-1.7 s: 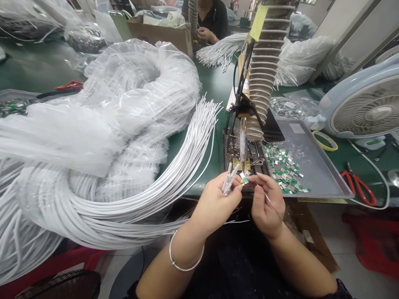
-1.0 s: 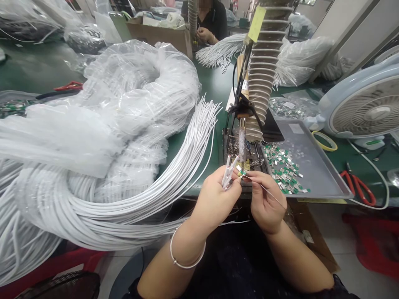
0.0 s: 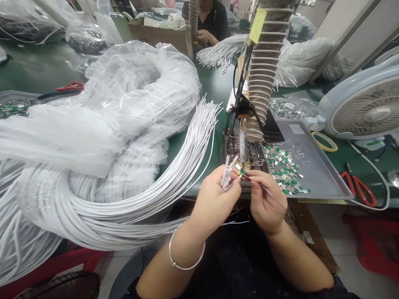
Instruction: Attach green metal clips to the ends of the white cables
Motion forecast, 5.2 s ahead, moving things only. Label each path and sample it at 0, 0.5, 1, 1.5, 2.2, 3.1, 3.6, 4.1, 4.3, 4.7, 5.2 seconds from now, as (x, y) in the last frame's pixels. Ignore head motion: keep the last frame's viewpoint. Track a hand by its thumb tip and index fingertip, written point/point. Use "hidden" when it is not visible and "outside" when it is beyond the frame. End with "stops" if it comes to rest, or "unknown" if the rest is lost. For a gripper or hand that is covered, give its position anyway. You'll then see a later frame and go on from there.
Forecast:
handful of white cables: (228, 174) (228, 176) (226, 174) (226, 172) (226, 180) (214, 182) (210, 175) (216, 176) stops
thin solder wire: (272, 195) (273, 195) (273, 194) (272, 193) (271, 198) (318, 186) (299, 167) (294, 171) (295, 169) (297, 165) (291, 165)
green metal clip: (241, 171) (244, 176) (245, 176) (245, 175) (244, 180) hidden hidden hidden hidden hidden hidden
left hand: (239, 180)/(239, 184) (238, 179)/(240, 184) (239, 176)/(240, 184) (238, 175)/(240, 182) (238, 181)/(240, 189) (229, 176)/(225, 182) (221, 169)/(223, 178) (235, 172)/(229, 179) stops
right hand: (253, 183)/(247, 181) (255, 184)/(248, 182) (254, 182)/(248, 182) (253, 180)/(247, 178) (254, 188)/(247, 186) (300, 176)/(289, 175) (280, 161)/(275, 161) (277, 161)/(272, 164) (279, 162)/(273, 164) (281, 160)/(273, 159) (273, 161)/(268, 163)

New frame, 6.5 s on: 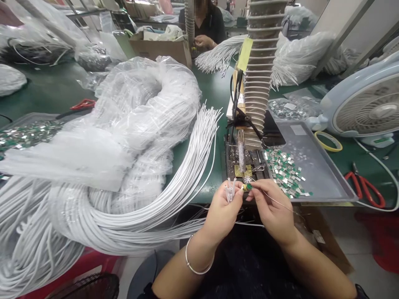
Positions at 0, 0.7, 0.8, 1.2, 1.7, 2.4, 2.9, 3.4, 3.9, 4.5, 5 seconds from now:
thin solder wire: (274, 200) (273, 198) (273, 198) (272, 199) (274, 209) (274, 212) (274, 214) (274, 215) (274, 201) (265, 202) (274, 204)
green metal clip: (249, 188) (247, 188) (247, 188) (246, 186) (245, 182) (247, 181) (247, 181) (246, 183) (249, 190) (247, 189) (244, 181)
left hand: (246, 188)/(243, 190) (248, 190)/(243, 197) (248, 191)/(243, 198) (244, 189)/(242, 193) (243, 185)/(241, 185) (243, 185)/(243, 186) (243, 186)/(242, 186) (242, 188)/(242, 186) (244, 192)/(246, 200) (245, 193)/(246, 199) (242, 189)/(242, 192)
right hand: (256, 191)/(249, 187) (252, 191)/(248, 189) (252, 191)/(248, 189) (254, 191)/(247, 187) (260, 200)/(253, 191) (257, 201)/(248, 192) (257, 201)/(248, 191) (258, 203)/(248, 193) (254, 194)/(251, 195) (254, 192)/(246, 187) (259, 196)/(250, 191)

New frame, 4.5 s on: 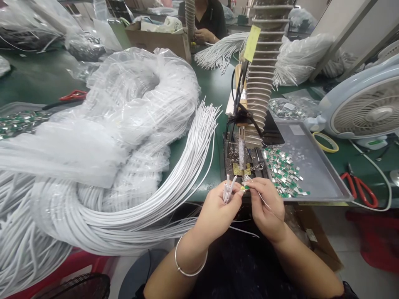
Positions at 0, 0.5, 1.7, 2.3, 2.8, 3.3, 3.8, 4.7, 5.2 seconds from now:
handful of white cables: (228, 190) (228, 185) (226, 183) (227, 188) (225, 184) (225, 182) (224, 181) (221, 191) (214, 192)
thin solder wire: (264, 201) (273, 203) (271, 201) (275, 203) (272, 202) (270, 199) (269, 199) (273, 210) (291, 238)
green metal clip: (246, 188) (243, 179) (243, 177) (242, 182) (244, 184) (245, 182) (245, 180) (246, 192) (252, 185)
left hand: (244, 192)/(244, 197) (241, 187)/(240, 191) (240, 184)/(239, 190) (239, 187)/(239, 192) (239, 184)/(240, 191) (239, 181)/(240, 189) (237, 181)/(240, 188) (236, 188)/(239, 196) (230, 186)/(231, 195)
right hand: (253, 190)/(246, 185) (258, 194)/(250, 189) (254, 191)/(246, 186) (259, 193)/(251, 189) (256, 192)/(248, 190) (254, 190)/(247, 188) (254, 189)/(247, 186) (257, 200)/(248, 197) (266, 220)/(260, 212)

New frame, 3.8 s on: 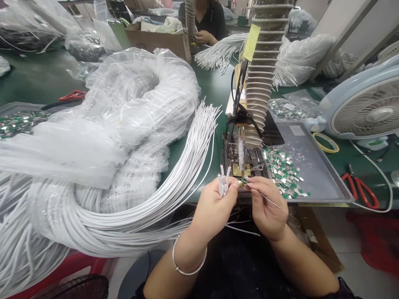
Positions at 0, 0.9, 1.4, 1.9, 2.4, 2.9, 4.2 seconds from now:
handful of white cables: (223, 182) (221, 192) (213, 192) (211, 194) (215, 196) (229, 207) (235, 214)
thin solder wire: (269, 200) (273, 211) (291, 240) (255, 244) (261, 230) (269, 216) (270, 211)
green metal clip: (244, 181) (246, 193) (252, 186) (247, 183) hidden hidden hidden
left hand: (237, 182)/(239, 189) (235, 189)/(239, 197) (229, 187)/(230, 196) (224, 186)/(223, 200) (230, 189)/(233, 199) (246, 208)/(243, 213) (248, 211)/(247, 214)
right hand: (254, 190)/(247, 187) (256, 201)/(248, 198) (266, 222)/(259, 213) (229, 218)/(225, 214) (239, 210)/(235, 214) (247, 204)/(246, 213) (252, 206)/(252, 214)

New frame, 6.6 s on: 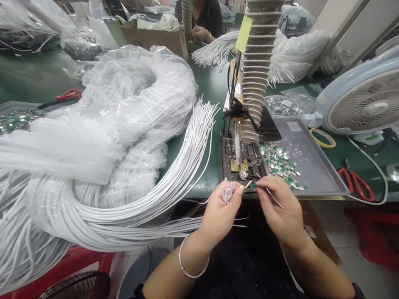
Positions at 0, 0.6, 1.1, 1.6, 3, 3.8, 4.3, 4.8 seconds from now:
handful of white cables: (227, 193) (226, 191) (223, 185) (223, 180) (223, 179) (223, 178) (223, 182) (225, 187)
thin solder wire: (278, 203) (268, 202) (275, 210) (270, 206) (265, 202) (265, 199) (270, 197) (263, 202)
green metal clip: (253, 185) (246, 186) (243, 181) (243, 177) (242, 176) (243, 175) (244, 180) (245, 187)
left hand: (243, 188)/(240, 192) (241, 189)/(238, 197) (239, 182)/(237, 186) (237, 179)/(236, 181) (237, 178)/(235, 180) (239, 176)/(236, 179) (239, 181)/(237, 187) (242, 189)/(243, 195)
right hand: (262, 191)/(256, 187) (254, 191)/(248, 187) (257, 198)/(253, 190) (252, 192)/(245, 186) (250, 190)/(244, 183) (250, 189)/(244, 181) (257, 189)/(248, 181) (252, 189)/(244, 185)

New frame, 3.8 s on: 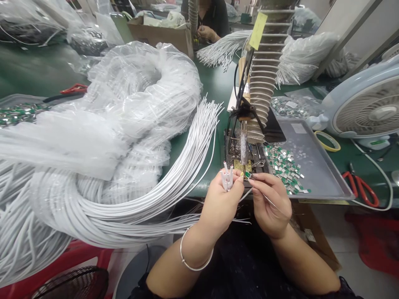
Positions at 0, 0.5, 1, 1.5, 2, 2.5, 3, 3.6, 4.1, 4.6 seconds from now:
handful of white cables: (227, 178) (226, 181) (228, 187) (228, 181) (229, 175) (228, 174) (227, 174) stops
green metal clip: (247, 175) (248, 181) (249, 187) (245, 180) (245, 174) (244, 173) (244, 173) (245, 177) stops
left hand: (243, 177)/(240, 180) (243, 182)/(240, 187) (246, 190)/(246, 196) (243, 186)/(241, 191) (243, 180)/(241, 184) (242, 178)/(241, 181) (242, 179)/(241, 182) (240, 182)/(241, 185) (241, 179)/(243, 187) (241, 176)/(242, 184)
right hand: (254, 190)/(248, 182) (261, 190)/(253, 182) (256, 190)/(248, 185) (262, 191)/(256, 185) (255, 188)/(250, 184) (255, 185)/(249, 182) (254, 186)/(248, 181) (256, 188)/(249, 184) (255, 187)/(249, 184) (255, 185)/(248, 181)

